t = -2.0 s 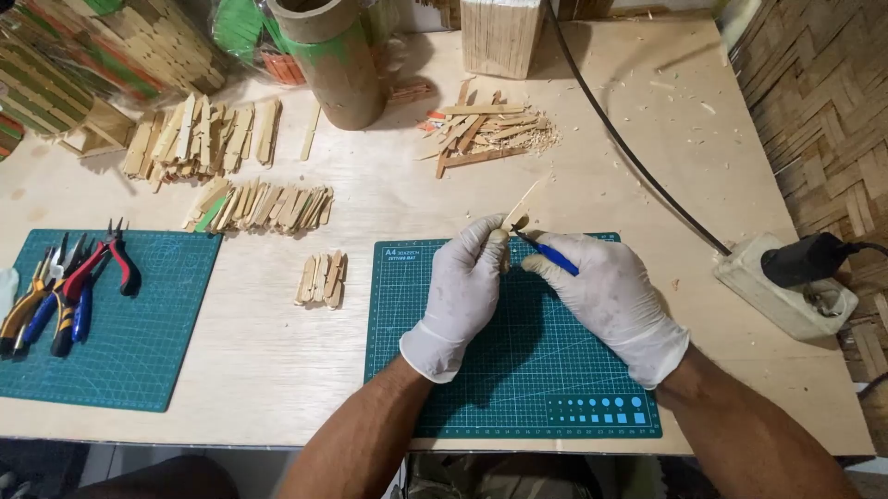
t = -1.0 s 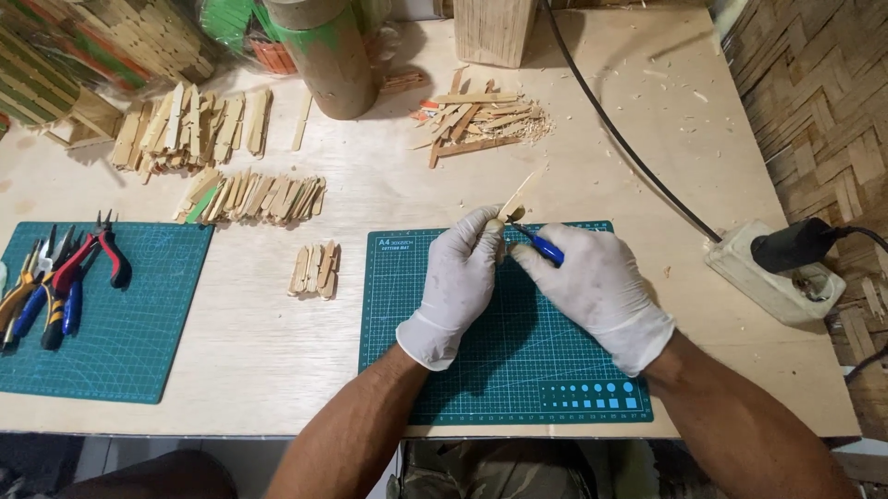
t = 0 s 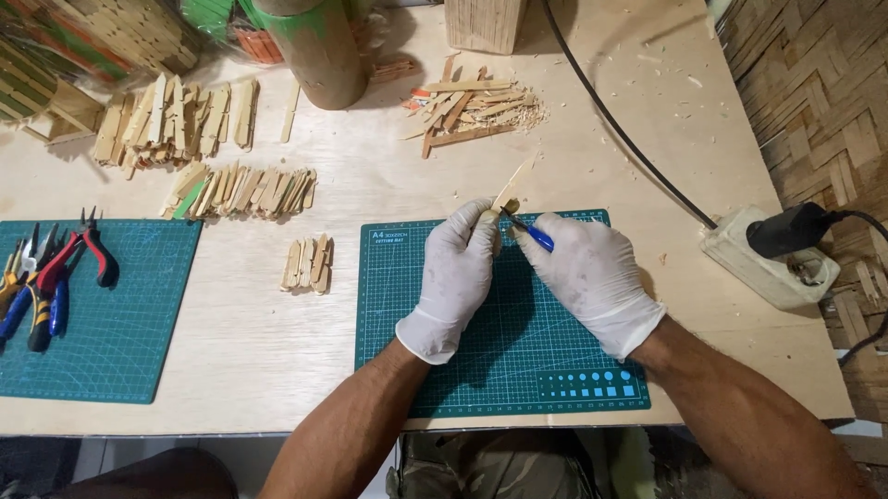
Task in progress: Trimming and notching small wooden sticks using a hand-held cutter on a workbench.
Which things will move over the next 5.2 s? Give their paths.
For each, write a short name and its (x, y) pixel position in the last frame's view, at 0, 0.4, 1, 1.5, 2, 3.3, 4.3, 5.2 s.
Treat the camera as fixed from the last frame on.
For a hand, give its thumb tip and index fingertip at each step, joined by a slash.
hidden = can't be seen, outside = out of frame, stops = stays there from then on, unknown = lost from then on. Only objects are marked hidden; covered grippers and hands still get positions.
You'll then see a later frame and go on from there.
blue-handled cutter: (531, 231) (533, 234) (543, 219) (545, 227) (545, 230) (547, 234) (547, 232) (614, 170)
notched wooden stick with a pointed tip: (497, 204) (498, 203) (494, 197) (503, 204) (506, 208) (509, 215) (506, 210) (542, 219)
left hand: (497, 212)/(509, 209) (498, 212)/(511, 211) (488, 204)/(498, 189) (494, 210)/(503, 206) (502, 215)/(509, 216) (505, 223)/(508, 234) (503, 217)/(507, 228) (532, 235)/(541, 235)
right hand: (515, 230)/(540, 244) (515, 232)/(539, 238) (526, 231)/(535, 205) (528, 232)/(537, 218) (530, 241)/(539, 213) (528, 247)/(559, 237) (527, 252)/(550, 238) (561, 193)/(570, 192)

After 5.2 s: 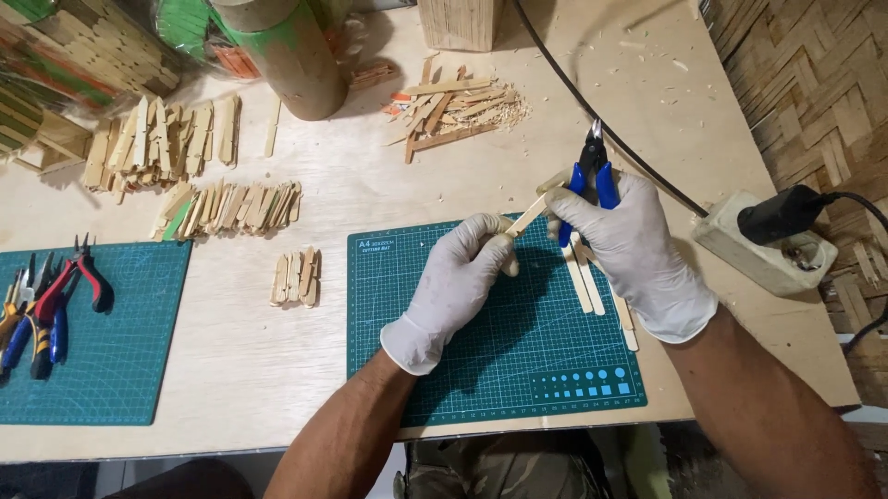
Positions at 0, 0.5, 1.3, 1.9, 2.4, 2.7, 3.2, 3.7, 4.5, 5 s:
blue-handled cutter: (592, 166) (591, 176) (559, 209) (531, 216) (560, 195) (563, 199) (560, 217) (557, 225) (527, 230) (527, 234)
notched wooden stick with a pointed tip: (524, 220) (538, 224) (521, 261) (472, 216) (487, 213) (494, 225) (504, 248) (512, 259) (470, 212) (474, 212)
left hand: (516, 237)/(525, 236) (527, 248)/(537, 240) (539, 265)/(534, 246) (470, 202)/(470, 196) (490, 214)/(447, 165) (495, 240)/(495, 187) (501, 267)/(508, 229) (524, 263)/(531, 246) (477, 212)/(488, 206) (486, 212)/(491, 200)
right hand: (540, 193)/(549, 191) (535, 194)/(544, 189) (511, 224)/(520, 228) (492, 248)/(501, 241) (524, 228)/(532, 228) (535, 235)/(547, 242) (541, 252)/(553, 265) (542, 262)/(541, 268) (516, 234)/(510, 216) (514, 238)/(512, 218)

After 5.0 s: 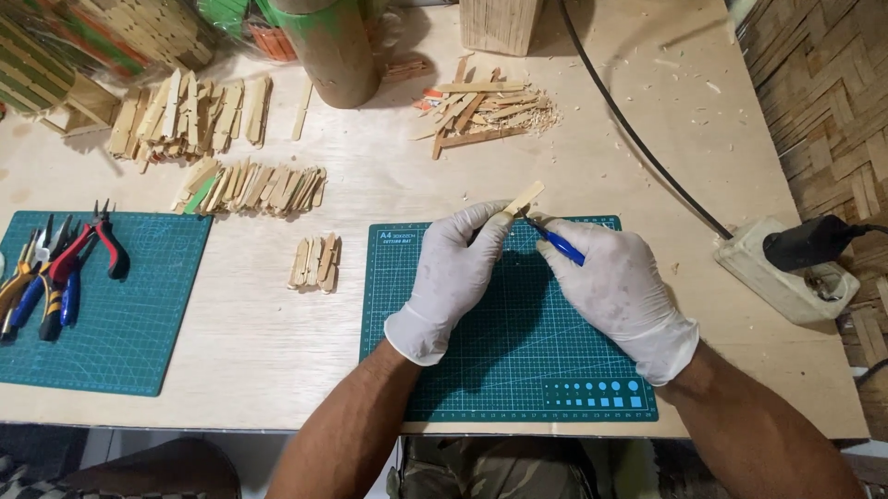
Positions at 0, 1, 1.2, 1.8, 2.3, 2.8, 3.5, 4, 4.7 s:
left hand: (517, 214)/(522, 202) (517, 215)/(520, 204) (513, 214)/(516, 204) (514, 220)/(519, 209) (513, 219)/(521, 212) (504, 213)/(509, 191) (507, 231)/(516, 214) stops
right hand: (541, 243)/(540, 223) (538, 239)/(537, 224) (536, 239)/(538, 235) (533, 239)/(547, 250) (530, 239)/(549, 247) (530, 243)/(540, 216) (545, 250)/(553, 220) (539, 260)/(548, 228) (533, 251)/(551, 241)

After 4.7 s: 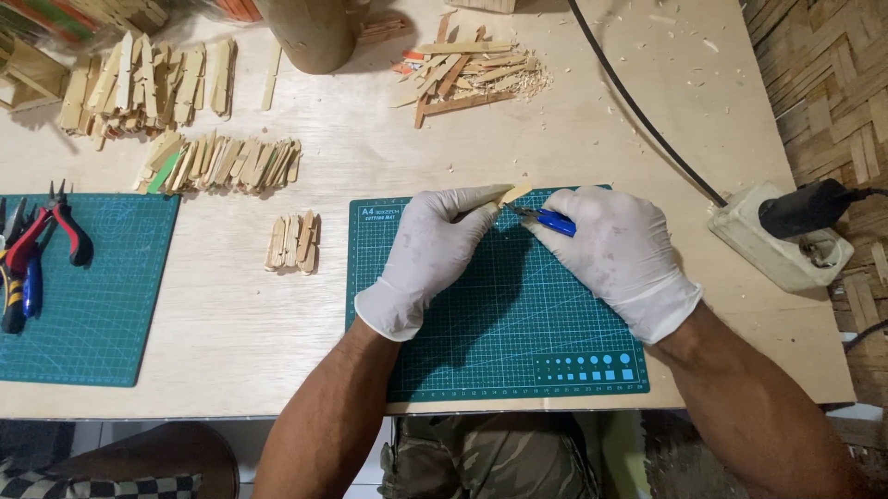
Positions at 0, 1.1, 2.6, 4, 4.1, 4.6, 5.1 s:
blue-handled cutter: (548, 219) (560, 217) (597, 162) (643, 142) (641, 143) (637, 149) (610, 159)
notched wooden stick with a pointed tip: (502, 201) (505, 192) (530, 204) (546, 191) (544, 193) (541, 195) (516, 160)
left hand: (500, 208)/(509, 186) (501, 204)/(511, 184) (518, 204)/(530, 203) (516, 213)/(516, 195) (518, 214)/(516, 197) (512, 216)/(513, 210) (499, 192)/(502, 188)
right hand: (524, 224)/(543, 214) (536, 228)/(545, 210) (547, 187)/(554, 183) (579, 169)/(582, 162) (575, 170)/(579, 167) (573, 170)/(580, 166) (560, 165)/(560, 168)

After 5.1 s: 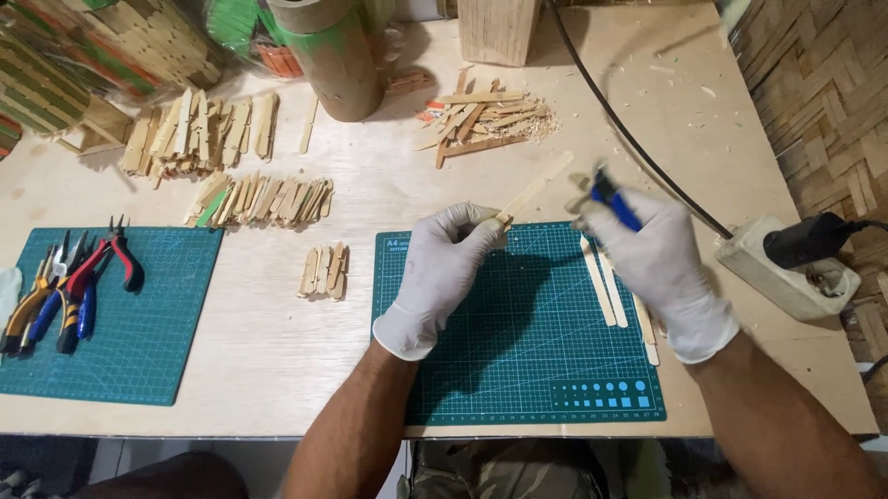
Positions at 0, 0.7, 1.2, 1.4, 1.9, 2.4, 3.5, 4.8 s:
blue-handled cutter: (609, 195) (554, 244) (554, 246) (553, 247) (553, 248) (548, 249) (547, 248) (559, 247)
notched wooden stick with a pointed tip: (524, 197) (530, 196) (535, 198) (536, 198) (535, 200) (534, 201) (530, 203) (537, 215)
left hand: (510, 225)/(512, 222) (513, 226)/(514, 224) (518, 227)/(517, 229) (520, 227)/(519, 231) (521, 227)/(521, 230) (518, 228)/(520, 231) (518, 228)/(522, 231) (522, 240)/(520, 236)
right hand: (564, 201)/(564, 204) (539, 241)/(536, 231) (535, 242)/(533, 234) (537, 243)/(535, 236) (535, 244)/(533, 238) (532, 250)/(536, 250) (531, 243)/(552, 255) (550, 265)/(552, 235)

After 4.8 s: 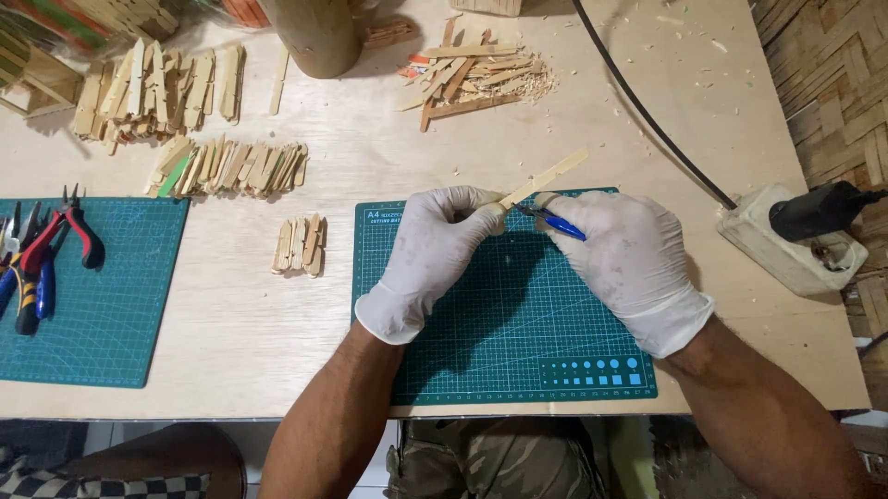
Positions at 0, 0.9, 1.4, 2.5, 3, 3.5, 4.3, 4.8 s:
blue-handled cutter: (554, 220) (553, 223) (560, 223) (638, 161) (657, 142) (641, 149) (636, 159) (594, 174)
notched wooden stick with a pointed tip: (531, 186) (531, 190) (531, 182) (555, 200) (546, 183) (533, 187) (532, 182) (506, 181)
left hand: (515, 213)/(512, 208) (512, 221)/(516, 217) (506, 212)/(511, 211) (522, 225)/(522, 226) (535, 218)/(515, 175) (535, 207)/(511, 173) (506, 185)/(488, 160) (518, 183)/(510, 152)
right hand: (544, 240)/(547, 207) (534, 231)/(567, 234) (535, 241)/(556, 233) (572, 188)/(586, 165) (579, 175)/(591, 160) (566, 182)/(577, 167) (562, 180)/(572, 173) (538, 187)/(543, 196)

